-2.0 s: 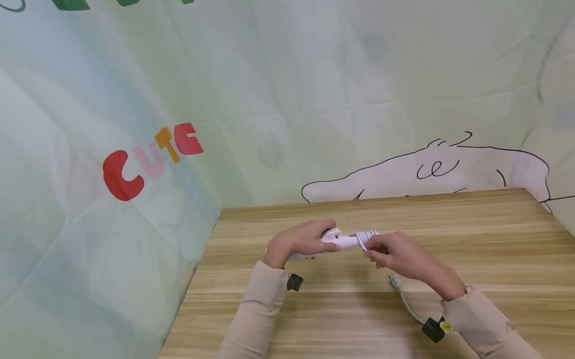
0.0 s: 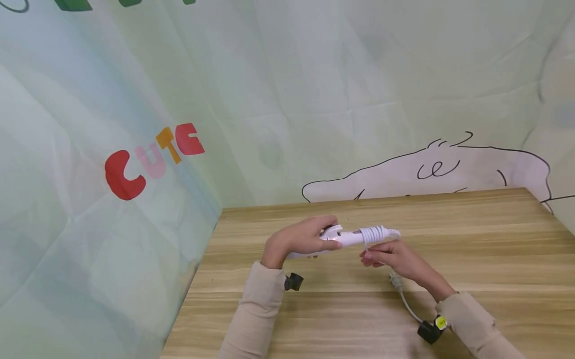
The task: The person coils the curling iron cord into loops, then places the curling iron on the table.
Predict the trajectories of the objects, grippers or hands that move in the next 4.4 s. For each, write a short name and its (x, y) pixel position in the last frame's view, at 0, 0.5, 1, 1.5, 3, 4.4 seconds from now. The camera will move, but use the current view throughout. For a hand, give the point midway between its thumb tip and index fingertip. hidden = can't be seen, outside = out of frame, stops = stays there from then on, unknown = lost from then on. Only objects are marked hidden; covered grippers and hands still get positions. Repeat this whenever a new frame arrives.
white curling iron with cord: (341, 240) (345, 244) (348, 251) (350, 257) (341, 249) (337, 242)
left hand: (328, 240) (331, 243) (334, 250) (337, 257) (330, 249) (325, 242)
right hand: (353, 254) (355, 248) (364, 247) (363, 242) (356, 241) (346, 264)

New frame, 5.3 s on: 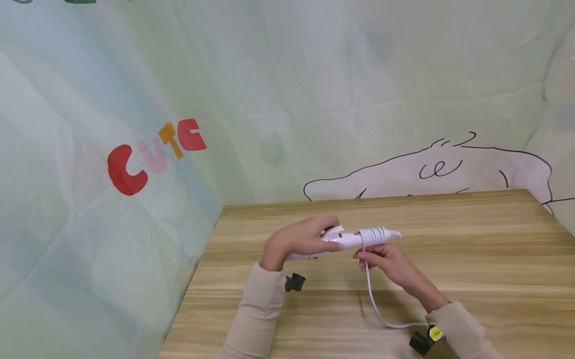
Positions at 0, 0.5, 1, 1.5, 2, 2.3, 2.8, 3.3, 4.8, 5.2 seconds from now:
white curling iron with cord: (341, 241) (346, 245) (350, 250) (354, 256) (356, 258) (358, 258) (358, 259) (355, 258) (345, 247) (342, 245)
left hand: (329, 241) (332, 246) (336, 250) (340, 255) (342, 257) (343, 257) (343, 258) (340, 258) (333, 248) (331, 245)

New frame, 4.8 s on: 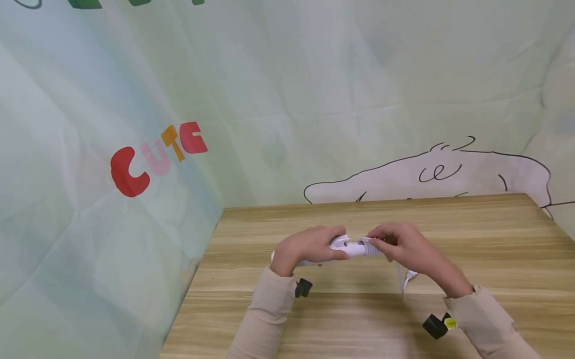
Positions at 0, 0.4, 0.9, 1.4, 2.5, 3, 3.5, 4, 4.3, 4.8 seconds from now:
white curling iron with cord: (345, 249) (341, 247) (339, 245) (339, 245) (352, 255) (358, 263) (358, 266) (350, 259) (346, 255) (340, 249)
left hand: (333, 250) (331, 247) (328, 244) (328, 245) (337, 255) (343, 262) (345, 265) (336, 259) (333, 256) (328, 250)
right hand: (356, 241) (354, 245) (352, 256) (343, 261) (356, 246) (355, 233) (362, 225) (362, 231) (360, 237) (354, 247)

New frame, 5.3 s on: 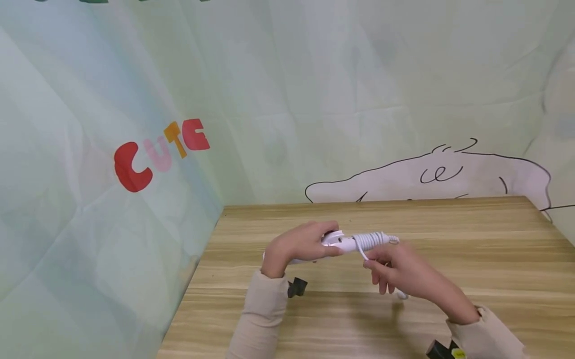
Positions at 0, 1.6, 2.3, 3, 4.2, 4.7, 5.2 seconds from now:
white curling iron with cord: (341, 245) (351, 255) (358, 266) (350, 258) (345, 252) (349, 259) (353, 269)
left hand: (327, 245) (336, 256) (343, 266) (337, 258) (332, 251) (336, 258) (341, 271)
right hand: (353, 269) (360, 245) (356, 233) (358, 238) (343, 270) (345, 271) (358, 267)

